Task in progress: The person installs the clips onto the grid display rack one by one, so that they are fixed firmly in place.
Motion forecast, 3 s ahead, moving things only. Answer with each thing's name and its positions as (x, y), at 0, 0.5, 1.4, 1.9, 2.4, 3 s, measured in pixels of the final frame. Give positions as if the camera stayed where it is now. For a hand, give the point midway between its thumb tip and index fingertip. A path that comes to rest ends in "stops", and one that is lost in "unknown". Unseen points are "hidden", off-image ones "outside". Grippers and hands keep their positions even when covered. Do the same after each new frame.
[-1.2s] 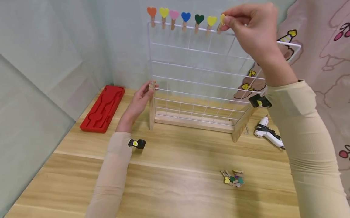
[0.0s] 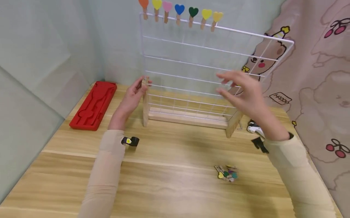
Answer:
yellow heart clip: (231, 167) (231, 167) (230, 166) (229, 166) (222, 155) (226, 77)

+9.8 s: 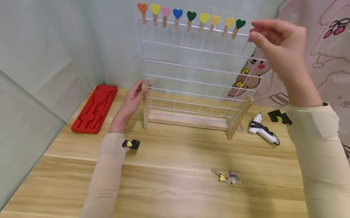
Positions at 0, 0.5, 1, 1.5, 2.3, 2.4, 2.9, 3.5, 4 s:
yellow heart clip: (222, 177) (222, 177) (224, 177) (223, 176) (233, 117) (239, 100) (263, 18) (252, 28) (251, 29)
right hand: (246, 33) (216, 134) (220, 178) (218, 179) (226, 118) (231, 100) (260, 13) (249, 22) (246, 25)

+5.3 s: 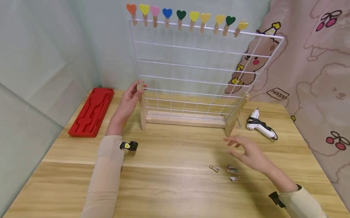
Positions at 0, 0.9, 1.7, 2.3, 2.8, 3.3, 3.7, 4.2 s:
teal heart clip: (232, 171) (232, 171) (231, 170) (232, 149) (242, 88) (259, 32) (274, 20) (265, 20)
right hand: (221, 145) (228, 171) (223, 172) (223, 152) (237, 88) (259, 31) (270, 16) (263, 17)

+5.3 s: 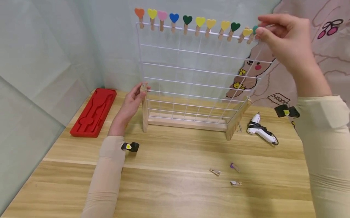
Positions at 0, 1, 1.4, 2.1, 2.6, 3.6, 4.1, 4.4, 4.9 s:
purple heart clip: (234, 167) (234, 167) (233, 165) (237, 126) (276, 52) (267, 34) stops
right hand: (257, 26) (229, 167) (227, 168) (229, 129) (270, 51) (264, 30) (269, 59) (232, 113) (214, 166)

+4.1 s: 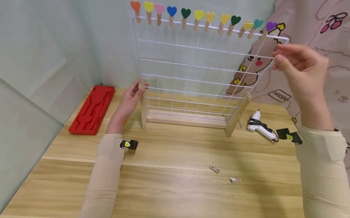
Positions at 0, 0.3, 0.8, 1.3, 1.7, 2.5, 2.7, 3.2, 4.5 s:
white heart clip: (215, 169) (215, 169) (215, 169) (215, 169) (216, 168) (217, 167) (214, 167) (212, 168) (286, 25)
right hand: (271, 54) (231, 111) (214, 164) (211, 171) (213, 171) (211, 173) (210, 172) (207, 169) (293, 20)

